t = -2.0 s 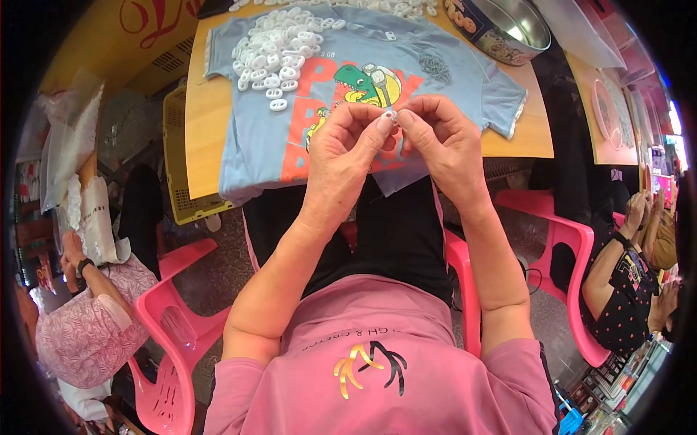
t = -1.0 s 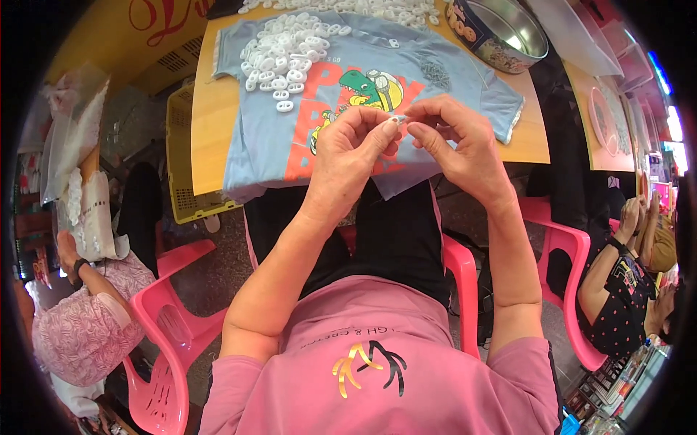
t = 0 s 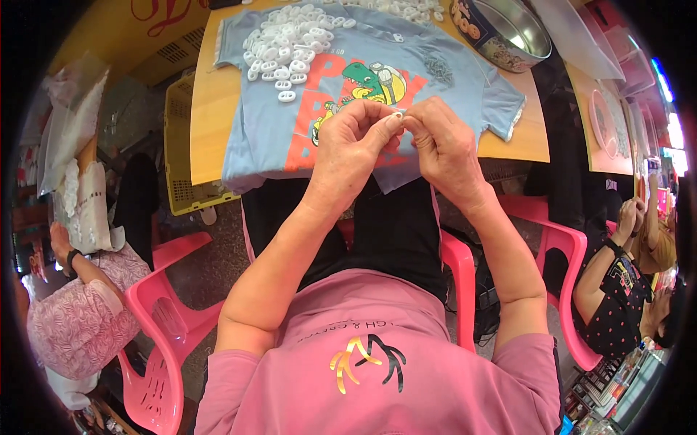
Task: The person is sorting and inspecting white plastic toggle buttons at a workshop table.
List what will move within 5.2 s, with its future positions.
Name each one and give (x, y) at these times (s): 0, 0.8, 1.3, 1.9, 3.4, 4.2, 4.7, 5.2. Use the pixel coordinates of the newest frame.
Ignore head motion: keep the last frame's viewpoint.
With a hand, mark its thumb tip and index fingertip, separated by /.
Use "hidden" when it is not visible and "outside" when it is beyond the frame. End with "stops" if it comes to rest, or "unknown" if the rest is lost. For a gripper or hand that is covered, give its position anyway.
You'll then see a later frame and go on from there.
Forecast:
white toggle insert: (397, 114) (400, 118) (391, 109) (318, 174) (363, 134) (370, 141) stops
white oval toggle shell: (286, 96) (286, 96) (286, 96) (286, 84) (377, 127) (395, 125) (385, 133) (378, 135)
left hand: (398, 118)/(398, 117) (399, 120)/(399, 121) (391, 113)/(395, 111) (311, 178)/(318, 171) (359, 142)/(363, 131) (365, 146)/(367, 140) (367, 146)/(368, 143) (370, 146)/(372, 146)
right hand: (409, 118)/(411, 117) (411, 119)/(416, 120) (406, 102)/(403, 101) (294, 94)/(299, 86) (389, 131)/(379, 119) (401, 133)/(394, 106) (397, 141)/(387, 119) (393, 142)/(386, 122)

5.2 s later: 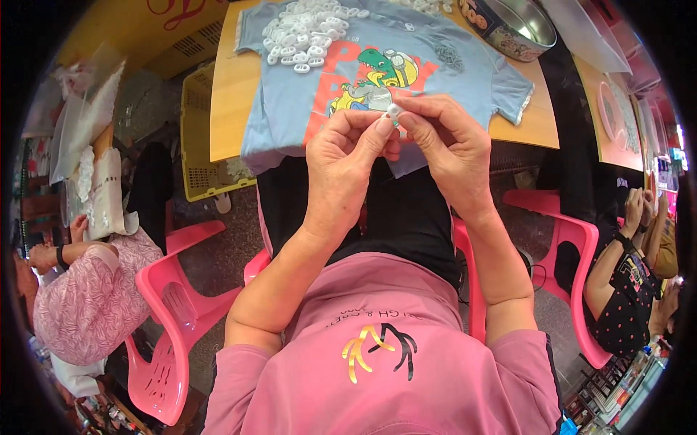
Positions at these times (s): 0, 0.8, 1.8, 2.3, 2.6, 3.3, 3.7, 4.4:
white toggle insert: (388, 116) (376, 140) hidden hidden hidden hidden hidden hidden
white oval toggle shell: (393, 110) (382, 132) (194, 94) hidden hidden hidden hidden hidden
white toggle insert: (409, 27) (409, 27) (409, 27) (414, 58) (416, 78) (419, 131) (412, 122) (400, 109)
left hand: (385, 120)/(388, 121) (378, 143)/(403, 119) (204, 90)/(201, 78) (197, 103)/(182, 87) (327, 93)/(327, 70) (424, 133)/(421, 128) (416, 121)/(411, 119) (399, 108)/(398, 106)
right hand: (407, 118)/(401, 98) (400, 131)/(389, 87) (432, 29)/(429, 23) (412, 28)/(416, 24) (415, 42)/(414, 36) (434, 136)/(434, 106) (463, 77)/(463, 71) (465, 77)/(468, 71)

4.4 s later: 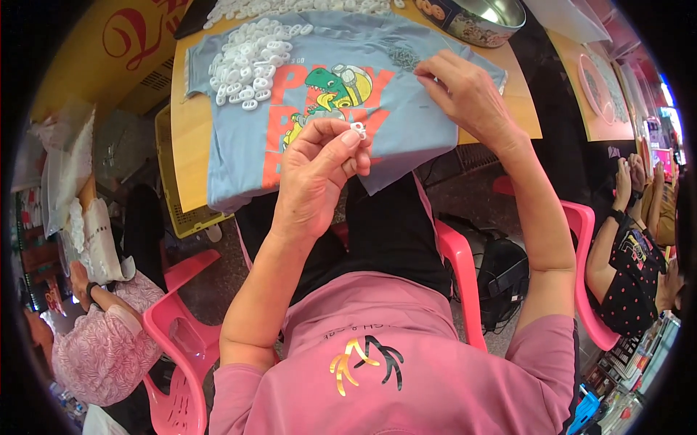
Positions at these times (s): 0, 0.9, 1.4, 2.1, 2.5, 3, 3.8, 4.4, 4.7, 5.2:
white toggle insert: (357, 129) (358, 129) (368, 131) (374, 135) (382, 135) (382, 138) (373, 132) (376, 139) (380, 138) (372, 139)
left hand: (350, 135)/(350, 132) (352, 134)/(356, 133) (367, 144)/(362, 137) (373, 146)/(368, 137) (381, 143)/(378, 138) (380, 146)/(379, 139) (378, 139)/(375, 137) (375, 146)/(375, 147) (379, 145)/(377, 143) (369, 145)/(370, 146)
right hand: (426, 79)/(429, 72) (431, 94)/(425, 83) (383, 139)/(378, 126) (387, 140)/(379, 132) (405, 120)/(395, 126) (402, 125)/(392, 136) (386, 123)/(383, 136) (390, 140)/(399, 137) stops

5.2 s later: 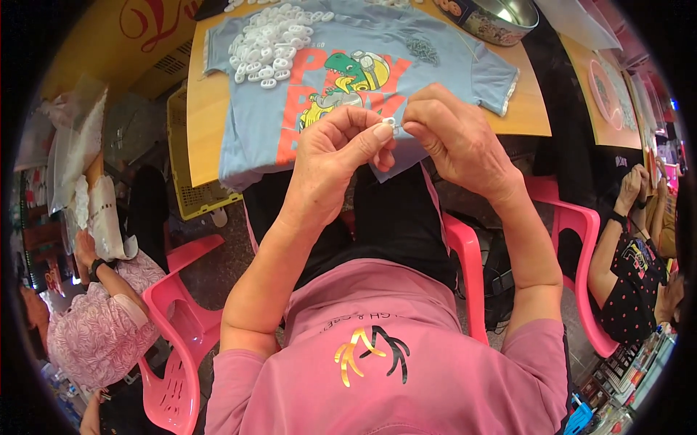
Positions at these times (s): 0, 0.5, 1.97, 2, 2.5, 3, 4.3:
white toggle insert: (389, 122) (392, 125) (243, 124) (243, 124) (239, 122) (241, 123) (291, 109)
white oval toggle shell: hidden hidden hidden hidden (277, 98) (283, 96) (305, 97)
left hand: (387, 125)/(387, 128) (390, 132)/(390, 128) (237, 130)/(243, 129) (237, 130)/(244, 129) (237, 128)/(242, 125) (236, 129)/(241, 128) (288, 114)/(293, 115)
right hand: (409, 124)/(414, 117) (400, 126)/(406, 124) (283, 82)/(277, 76) (281, 82)/(277, 75) (292, 96)/(284, 91) (290, 99)/(283, 90) (316, 98)/(311, 88)

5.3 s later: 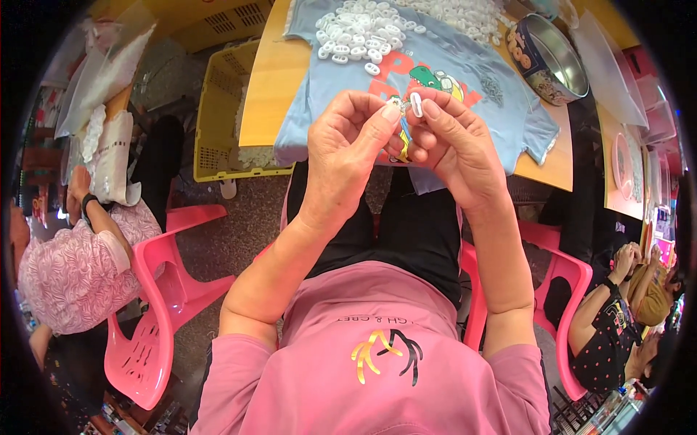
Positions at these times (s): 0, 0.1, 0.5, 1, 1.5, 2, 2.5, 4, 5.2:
white toggle insert: (394, 102) (396, 103) (399, 106) (399, 110) (405, 108) (412, 112) (394, 133) hidden hidden
white oval toggle shell: (416, 104) (416, 104) (417, 103) (415, 104) (414, 105) (417, 106) (397, 128) hidden hidden
left hand: (393, 111)/(390, 111) (394, 111)/(391, 111) (398, 112)/(393, 113) (402, 116)/(395, 118) (407, 116)/(400, 117) (414, 117)/(407, 113) (394, 139)/(428, 126) (407, 91)/(415, 75) (400, 102)/(407, 95)
right hand: (435, 103)/(410, 90) (435, 103)/(412, 90) (431, 107)/(418, 93) (425, 111)/(421, 95) (423, 115)/(419, 100) (430, 109)/(418, 94) (423, 133)/(416, 77) (415, 33)/(414, 22) (497, 63)/(496, 56)

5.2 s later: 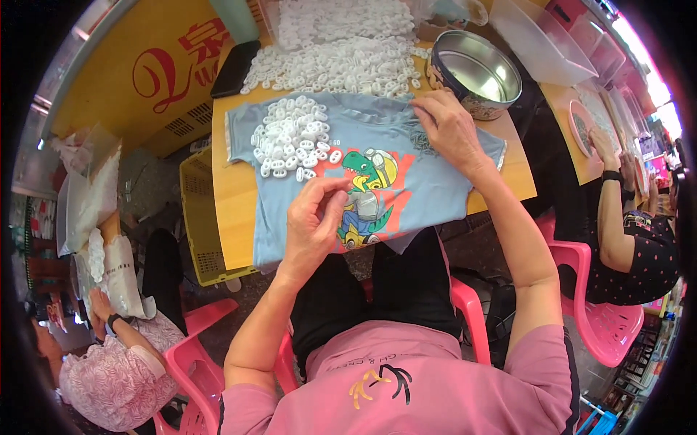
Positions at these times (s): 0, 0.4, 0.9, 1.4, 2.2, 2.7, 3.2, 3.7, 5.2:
left hand: (341, 195)/(346, 185) (343, 125)/(348, 113) (352, 114)/(356, 104) (339, 127)/(353, 120) (372, 110)/(361, 94) (365, 102)/(372, 94) (352, 84)/(359, 78) (332, 102)/(341, 96) (403, 165)/(404, 156)
right hand: (422, 109)/(419, 100) (420, 110)/(420, 104) (412, 120)/(421, 116) (412, 124)/(411, 114) (416, 124)/(410, 117) (417, 123)/(409, 116) (416, 120)/(411, 114) (416, 123)/(411, 117) (415, 112)/(418, 104)

